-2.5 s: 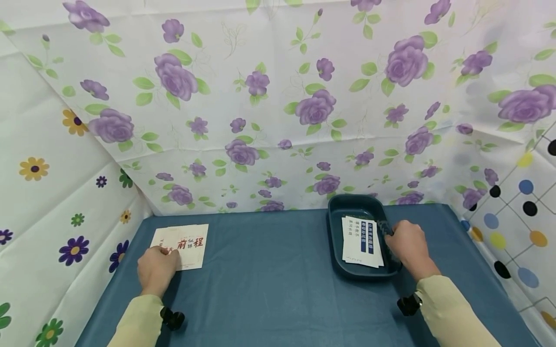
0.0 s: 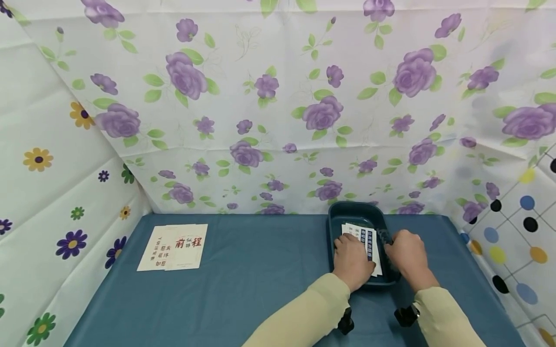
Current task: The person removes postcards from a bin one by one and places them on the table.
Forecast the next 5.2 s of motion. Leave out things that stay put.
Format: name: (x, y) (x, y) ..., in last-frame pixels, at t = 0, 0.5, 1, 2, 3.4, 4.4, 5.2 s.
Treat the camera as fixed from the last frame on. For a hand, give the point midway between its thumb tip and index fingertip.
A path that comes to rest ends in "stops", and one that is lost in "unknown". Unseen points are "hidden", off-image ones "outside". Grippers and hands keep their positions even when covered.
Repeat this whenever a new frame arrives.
white postcard with two blue text stripes: (362, 250) (365, 250) (368, 246) (360, 235) (299, 212) (240, 216) (201, 235)
left hand: (355, 245) (353, 248) (354, 244) (346, 234) (286, 215) (228, 220) (190, 237)

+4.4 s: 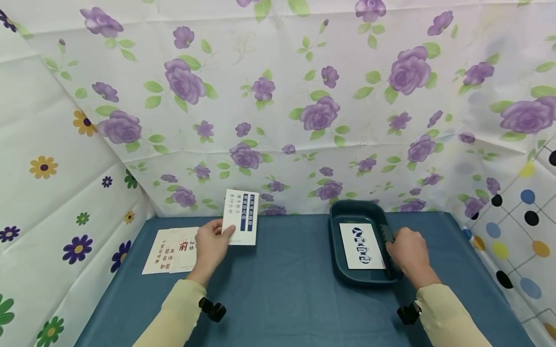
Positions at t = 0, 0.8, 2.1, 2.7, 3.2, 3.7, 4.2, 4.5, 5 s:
white postcard with two blue text stripes: (241, 217) (204, 237) (195, 247) stops
left hand: (230, 222) (192, 239) (183, 255) (181, 256) (184, 252) (204, 235) (231, 222) (242, 217) (266, 215)

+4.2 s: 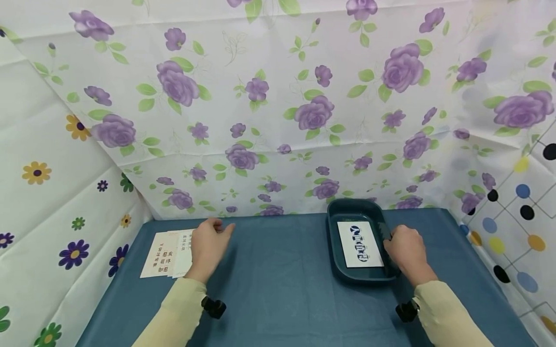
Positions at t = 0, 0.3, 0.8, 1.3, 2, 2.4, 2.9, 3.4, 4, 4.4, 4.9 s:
white postcard with round blue emblems: (360, 244) (360, 244) (360, 244) (360, 244) (360, 244) (359, 244) (362, 245) (366, 241) (368, 239) (364, 235) (358, 229)
left hand: (228, 223) (239, 218) (263, 215) (301, 221) (353, 240) (360, 244) (353, 241) (352, 239) (355, 239) (352, 237) (343, 233)

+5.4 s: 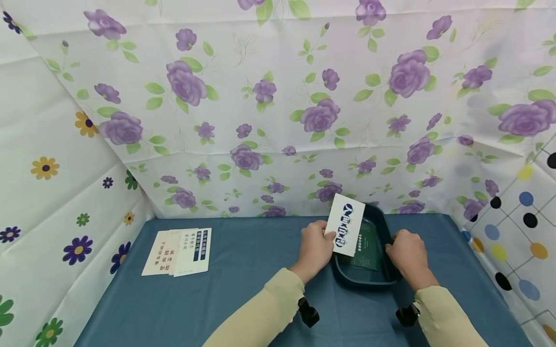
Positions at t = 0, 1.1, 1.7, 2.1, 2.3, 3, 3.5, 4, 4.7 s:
white postcard with round blue emblems: (344, 225) (297, 216) (262, 219) (236, 225) (226, 228) (206, 247) stops
left hand: (330, 229) (284, 222) (251, 224) (224, 231) (215, 234) (193, 250) (191, 254) stops

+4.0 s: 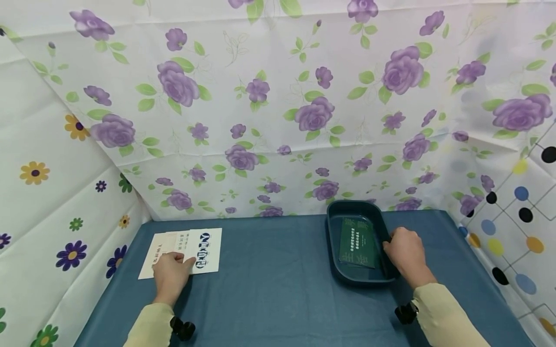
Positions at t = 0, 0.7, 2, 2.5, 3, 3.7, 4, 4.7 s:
left hand: (188, 256) (189, 257) (249, 223) (294, 220) (337, 232) (363, 250) (359, 250) (357, 249)

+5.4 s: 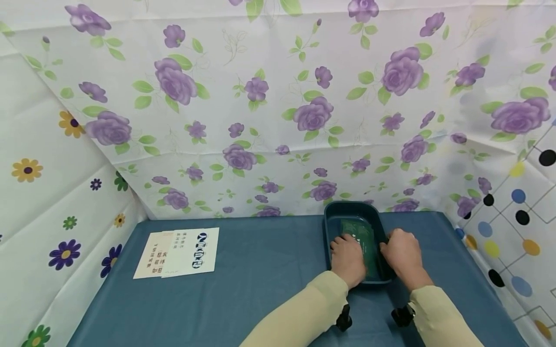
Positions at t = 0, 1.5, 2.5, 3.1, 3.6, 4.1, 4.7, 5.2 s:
dark green postcard with white text: (359, 245) (361, 238) (307, 225) (272, 230) (232, 239) (208, 250) stops
left hand: (349, 247) (344, 241) (292, 226) (260, 233) (221, 241) (197, 251) stops

